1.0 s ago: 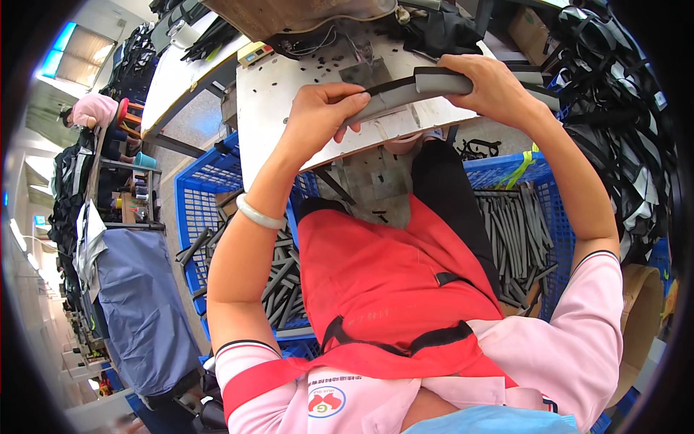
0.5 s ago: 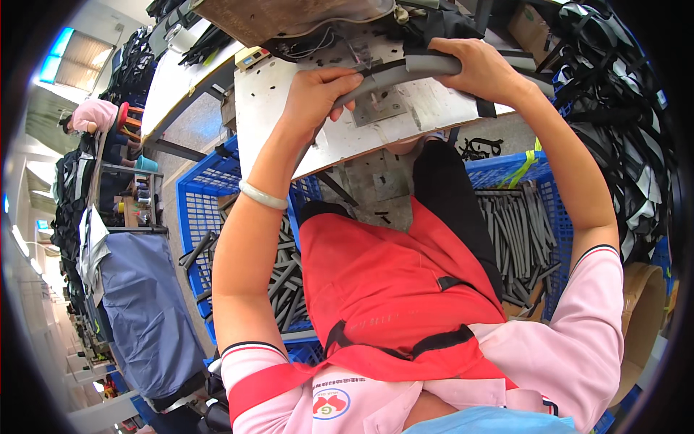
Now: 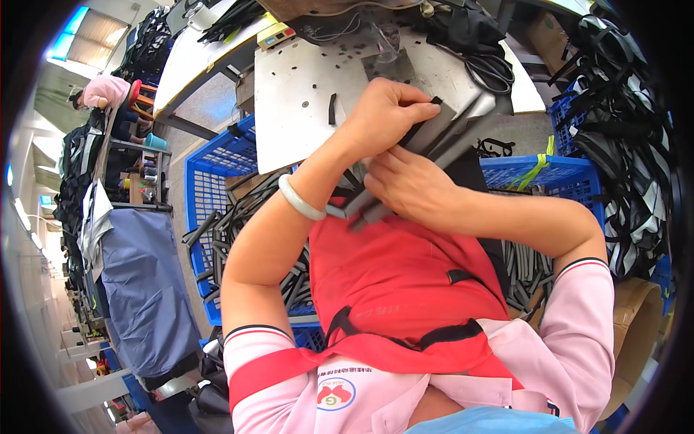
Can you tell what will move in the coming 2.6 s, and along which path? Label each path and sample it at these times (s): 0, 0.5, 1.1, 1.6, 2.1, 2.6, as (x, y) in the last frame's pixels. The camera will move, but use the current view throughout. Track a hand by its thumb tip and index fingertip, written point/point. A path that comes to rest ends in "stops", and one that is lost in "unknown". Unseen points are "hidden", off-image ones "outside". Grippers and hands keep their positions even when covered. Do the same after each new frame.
bundle of gray and black fabric strips: (425, 141) (422, 174) (436, 98) (433, 62) (421, 52) (432, 157)
left hand: (433, 108)/(427, 110) (375, 182)/(376, 175) (394, 104)/(395, 110) (390, 67)/(386, 70) (378, 56)/(383, 61) (434, 103)/(426, 104)
right hand: (387, 187)/(379, 180) (459, 185)/(440, 155) (464, 112)/(464, 86) (452, 76)/(444, 43) (448, 69)/(442, 36) (391, 193)/(382, 186)

